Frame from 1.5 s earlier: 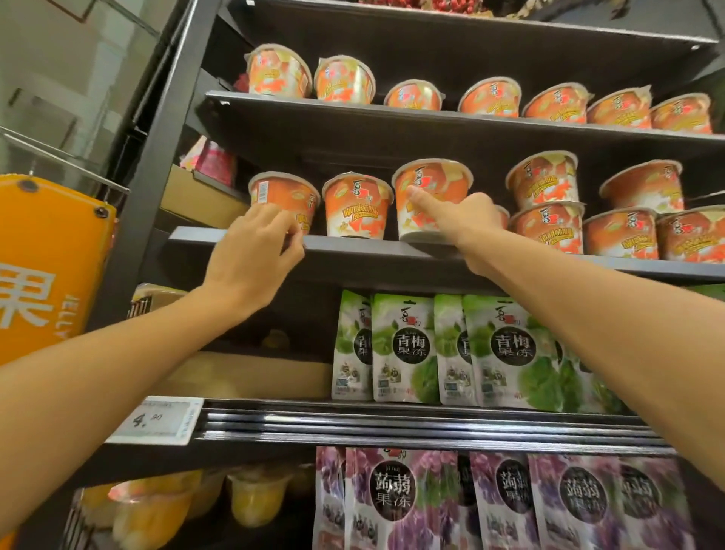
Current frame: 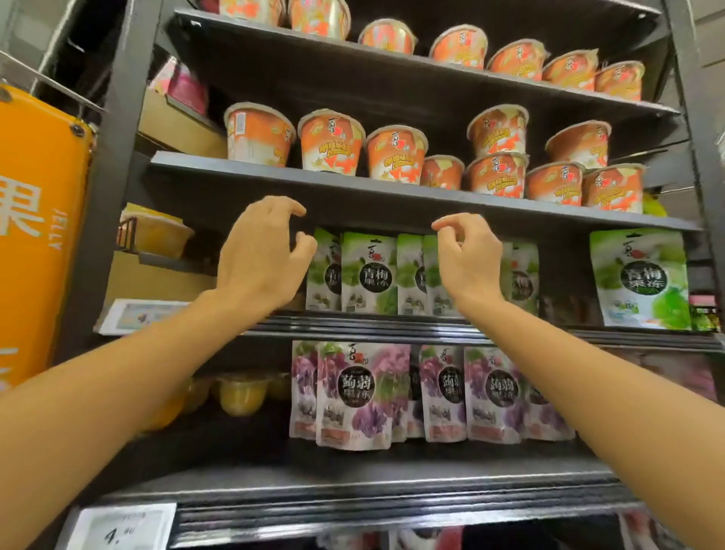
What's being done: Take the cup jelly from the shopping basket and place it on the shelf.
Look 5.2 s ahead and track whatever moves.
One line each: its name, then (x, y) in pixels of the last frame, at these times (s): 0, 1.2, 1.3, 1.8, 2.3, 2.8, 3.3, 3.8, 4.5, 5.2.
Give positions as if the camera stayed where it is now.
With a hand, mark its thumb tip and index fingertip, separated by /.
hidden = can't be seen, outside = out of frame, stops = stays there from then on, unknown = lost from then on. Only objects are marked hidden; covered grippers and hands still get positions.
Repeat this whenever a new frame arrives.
orange jelly cup: hidden hidden hidden hidden hidden outside outside (317, 180) (355, 98) (358, 102)
orange jelly cup: hidden hidden hidden hidden outside outside outside (498, 210) (454, 92) (424, 114)

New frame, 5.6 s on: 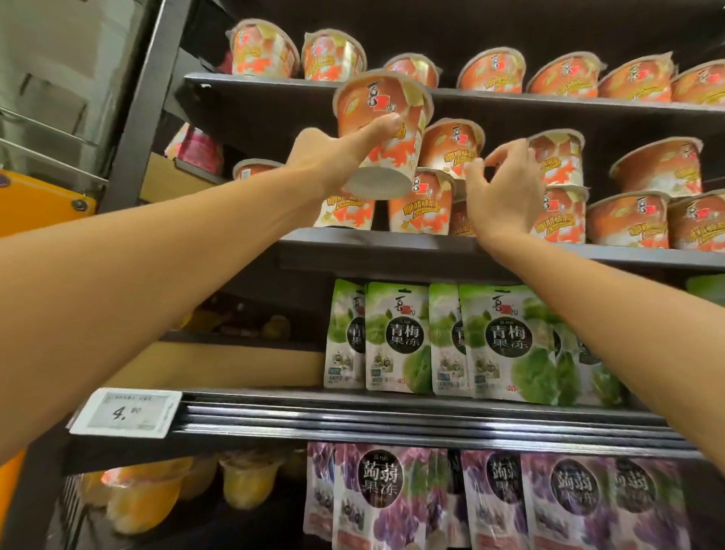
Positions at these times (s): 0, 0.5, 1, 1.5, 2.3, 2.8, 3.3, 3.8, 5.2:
orange jelly cup: (382, 133) (392, 118) (389, 107) (381, 134) stops
left hand: (405, 117)/(359, 142) (416, 110)/(366, 121) (402, 89)/(354, 121) (398, 129)/(345, 155) (398, 193)/(397, 196) outside unknown
right hand: (475, 153)/(492, 159) (478, 176)/(468, 210) (470, 179)/(462, 211) (467, 185)/(463, 216) (482, 193)/(469, 219) outside unknown

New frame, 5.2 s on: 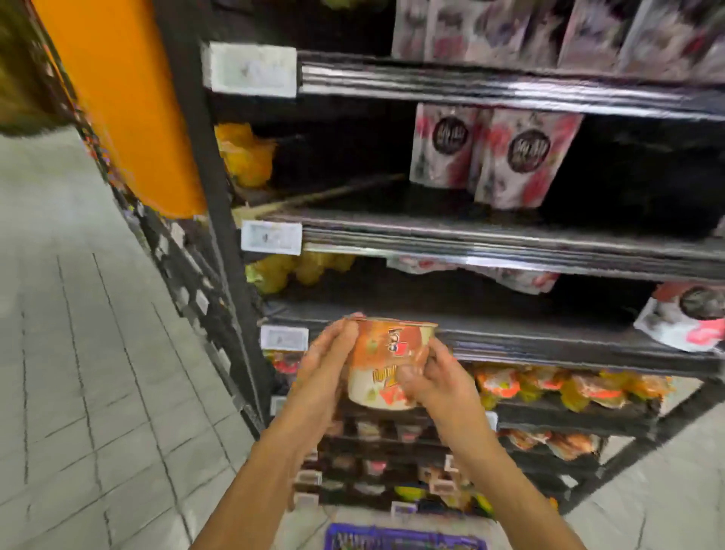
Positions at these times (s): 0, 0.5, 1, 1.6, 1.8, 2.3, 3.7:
orange jelly cup: (387, 363) outside hidden hidden hidden hidden hidden
left hand: (365, 330)/(369, 320) outside unknown
right hand: (395, 374)/(401, 338) outside unknown

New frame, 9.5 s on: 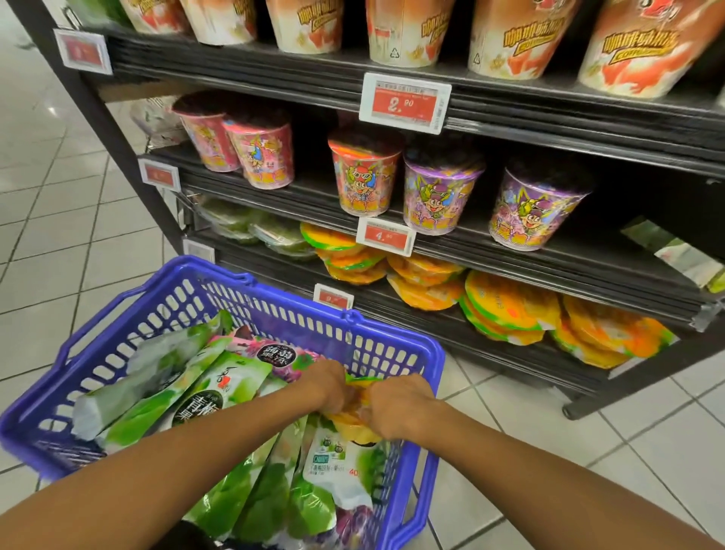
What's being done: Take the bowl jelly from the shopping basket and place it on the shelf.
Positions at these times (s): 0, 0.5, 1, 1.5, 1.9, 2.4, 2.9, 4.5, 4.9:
orange jelly bowl with green rim: (357, 411) (356, 401) (333, 372) (355, 337) (368, 337) (475, 315) (478, 324) (527, 300) (536, 298)
left hand: (363, 382)/(338, 394) (339, 379)/(329, 386) (324, 336)/(338, 326) (324, 295)/(347, 315) (352, 308)/(360, 336) (449, 294)/(446, 320) (453, 302)/(439, 317) (492, 317)/(502, 295) (490, 320)/(495, 299)
right hand: (369, 408)/(380, 408) (371, 386)/(379, 374) (349, 369)/(370, 366) (379, 320)/(384, 322) (395, 315)/(405, 326) (504, 319)/(511, 326) (510, 331)/(521, 333) (541, 306)/(540, 303) (556, 296)/(553, 302)

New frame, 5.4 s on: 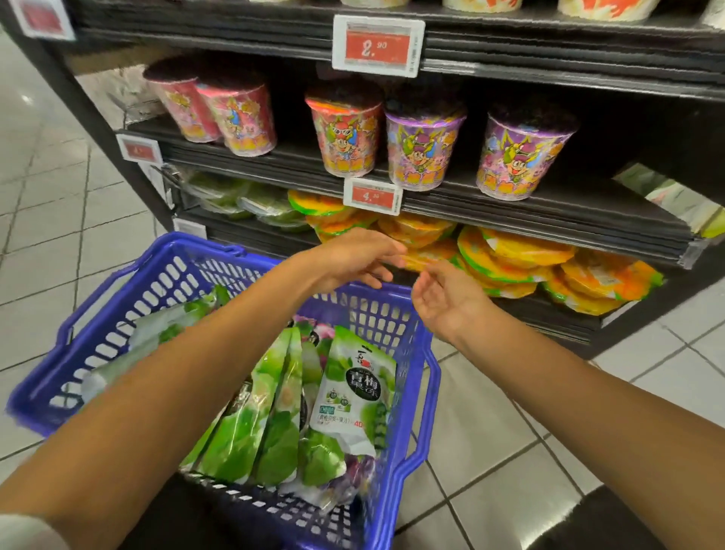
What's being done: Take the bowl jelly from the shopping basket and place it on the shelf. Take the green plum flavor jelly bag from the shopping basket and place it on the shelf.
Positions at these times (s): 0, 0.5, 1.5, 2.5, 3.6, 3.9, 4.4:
green plum jelly bag: (210, 431) (210, 431) (210, 431) (268, 404) hidden hidden hidden
green plum jelly bag: (356, 390) (356, 390) (356, 390) (360, 415) hidden hidden hidden
left hand: (398, 250)/(407, 253) (255, 284)/(267, 296) (203, 430)/(212, 411) (246, 408)/(227, 386) unknown
right hand: (420, 268)/(423, 271) (312, 311)/(311, 310) (272, 425)/(280, 434) (370, 427)/(363, 422) unknown

